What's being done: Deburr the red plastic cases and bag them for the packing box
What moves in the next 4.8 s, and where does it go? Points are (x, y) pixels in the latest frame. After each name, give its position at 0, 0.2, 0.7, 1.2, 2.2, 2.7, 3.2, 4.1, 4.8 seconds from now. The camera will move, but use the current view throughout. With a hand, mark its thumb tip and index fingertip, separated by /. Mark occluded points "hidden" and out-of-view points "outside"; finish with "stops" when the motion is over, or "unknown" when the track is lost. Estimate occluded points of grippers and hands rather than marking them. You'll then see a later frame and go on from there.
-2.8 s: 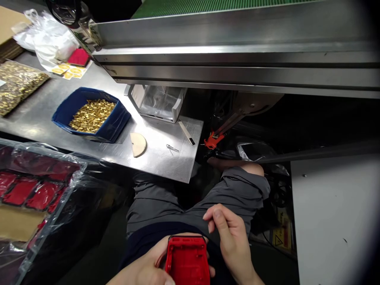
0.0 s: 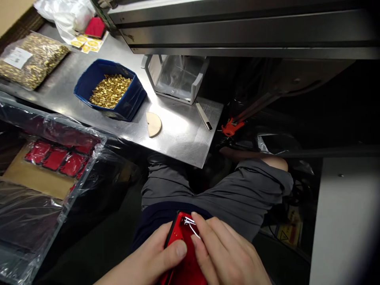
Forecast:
red and black plastic case: hidden (183, 252) (188, 248) (182, 248) (177, 240) (174, 236) (163, 229) (169, 233) (162, 221)
metal nail clipper: (191, 224) (192, 225) (215, 210) (189, 221) (211, 164) (198, 149) (161, 237) (170, 229) (200, 151)
right hand: (199, 239)/(192, 215) (199, 239)/(194, 215) (221, 221)/(213, 207) (203, 232)/(188, 223) (207, 168)/(210, 163) (200, 154)/(202, 150) (162, 254)/(159, 244) (171, 233)/(169, 244) (199, 155)/(202, 152)

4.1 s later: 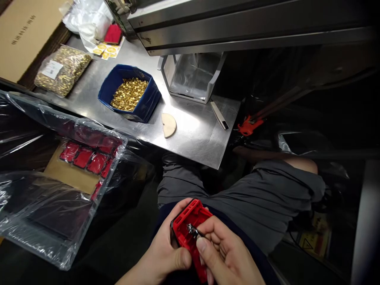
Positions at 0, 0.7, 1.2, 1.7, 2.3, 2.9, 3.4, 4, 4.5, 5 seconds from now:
red and black plastic case: (191, 234) (184, 222) (178, 226) (177, 225) (180, 246) (182, 215) (181, 215) (181, 215) (189, 202) (190, 201)
metal nail clipper: (195, 232) (219, 151) (204, 138) stops
left hand: (187, 257)/(191, 201) (199, 261)/(181, 193) (186, 228)/(185, 195) (183, 212)/(186, 205) (180, 249)/(197, 238) (171, 185)/(197, 198) (167, 207)/(186, 193) (171, 212)/(185, 178) (198, 253)/(175, 162) (208, 235)/(172, 166)
right hand: (194, 235)/(191, 245) (216, 155)/(219, 152) (201, 140)/(203, 138) (201, 140)/(204, 137) (178, 202)/(184, 209) (206, 181)/(202, 181) (186, 239)/(191, 223) (188, 234)/(189, 220) (193, 240)/(185, 213) (201, 237)/(193, 216)

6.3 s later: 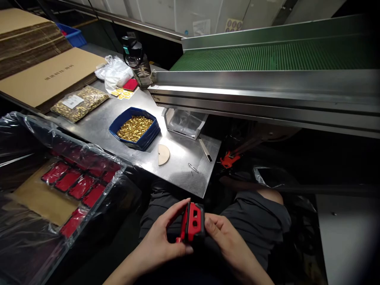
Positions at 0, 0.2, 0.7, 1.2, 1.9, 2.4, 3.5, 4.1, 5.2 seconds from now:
red and black plastic case: (193, 223) (190, 226) (191, 222) (183, 221) (191, 235) (167, 250) (161, 262) (168, 275) (165, 278)
half-round wooden scraper: (163, 154) (163, 154) (163, 154) (163, 154) (163, 154) (163, 154) (183, 278) outside outside
left hand: (193, 247)/(188, 200) (189, 223)/(186, 201) (175, 202)/(186, 203) (189, 242)/(181, 197) (166, 203)/(186, 202) (161, 205)/(180, 209) (158, 218)/(178, 224) (171, 226)/(188, 239) (165, 228)/(182, 237)
right hand: (203, 220)/(191, 232) (197, 229)/(187, 241) (201, 216)/(202, 243) (192, 242)/(186, 245) (198, 227)/(190, 226) (184, 240)/(181, 256) outside/(184, 277) outside outside

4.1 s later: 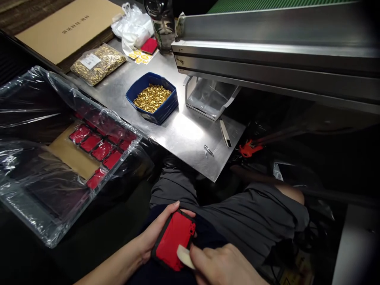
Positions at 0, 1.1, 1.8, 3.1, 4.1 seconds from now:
half-round wooden scraper: (186, 256) (181, 257) (190, 242) (189, 242) (173, 228)
left hand: (181, 201)/(195, 215) (175, 202)/(189, 213) (173, 202)/(188, 213) (174, 202)/(188, 213) (170, 198)/(186, 208)
right hand: (196, 268)/(189, 262) (192, 262)/(187, 260) (192, 255)/(186, 254) (189, 255)/(186, 256) (182, 236)/(180, 234)

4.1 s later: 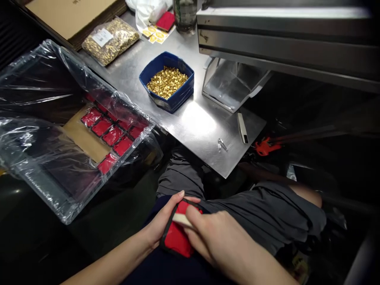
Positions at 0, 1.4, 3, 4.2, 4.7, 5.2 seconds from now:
red and black plastic case: (181, 230) (163, 208) hidden (215, 144) stops
half-round wooden scraper: (183, 220) (199, 112) stops
orange air blow gun: (267, 146) (233, 227) (266, 159) (268, 147) stops
left hand: (182, 191)/(196, 202) (159, 182)/(171, 186) unknown
right hand: (194, 231)/(192, 228) (245, 230)/(229, 223) (273, 160)/(269, 148) unknown

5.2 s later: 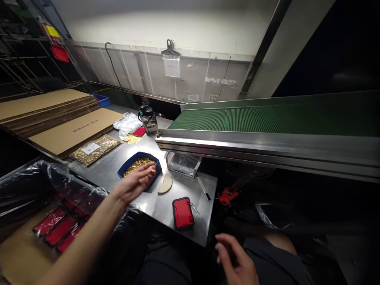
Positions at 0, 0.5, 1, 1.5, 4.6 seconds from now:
small brass inserts: (151, 169) (218, 230) (223, 244) (220, 248) hidden
left hand: (154, 171)/(155, 166) (217, 227)/(207, 218) (227, 239)/(203, 203) (221, 247)/(215, 229) unknown
right hand: (216, 240)/(213, 234) (223, 239)/(221, 232) (226, 248)/(221, 235) (228, 250)/(216, 237) unknown

